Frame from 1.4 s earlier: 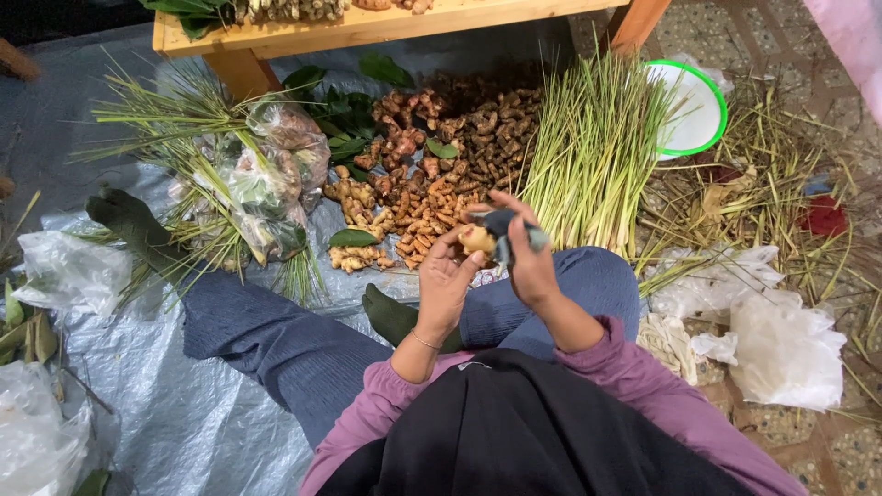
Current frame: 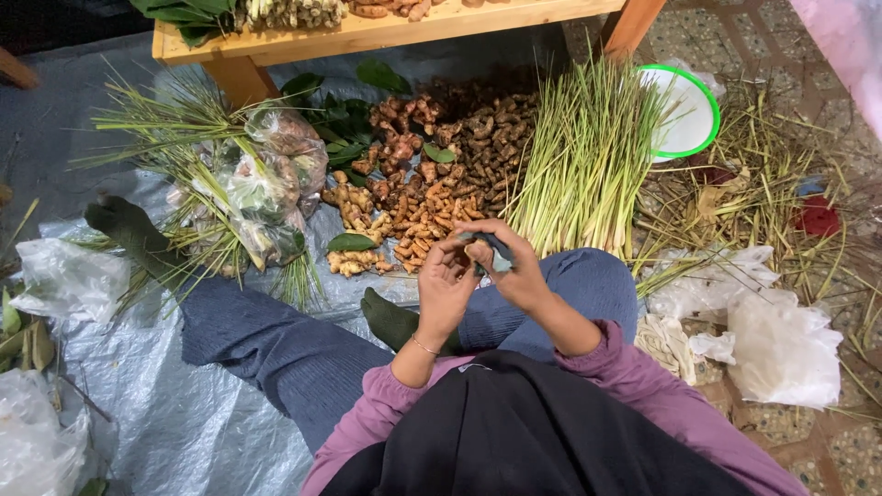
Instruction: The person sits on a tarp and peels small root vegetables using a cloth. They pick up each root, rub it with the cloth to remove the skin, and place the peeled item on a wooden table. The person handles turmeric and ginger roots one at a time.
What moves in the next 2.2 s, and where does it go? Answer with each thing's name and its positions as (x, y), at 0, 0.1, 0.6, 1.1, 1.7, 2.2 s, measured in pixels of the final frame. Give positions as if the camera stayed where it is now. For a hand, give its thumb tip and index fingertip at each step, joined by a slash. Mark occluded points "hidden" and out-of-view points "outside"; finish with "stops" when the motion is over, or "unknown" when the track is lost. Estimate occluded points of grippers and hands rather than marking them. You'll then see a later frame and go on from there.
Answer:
left hand: (483, 262)/(466, 240) (484, 261)/(468, 245) (477, 259)/(480, 243) (458, 249)/(477, 257) (474, 255)/(473, 243) (475, 258)/(462, 234)
right hand: (460, 245)/(457, 220) (467, 237)/(455, 234) (470, 244)/(457, 221) (479, 230)/(466, 203) (488, 231)/(471, 220) (481, 221)/(470, 221)

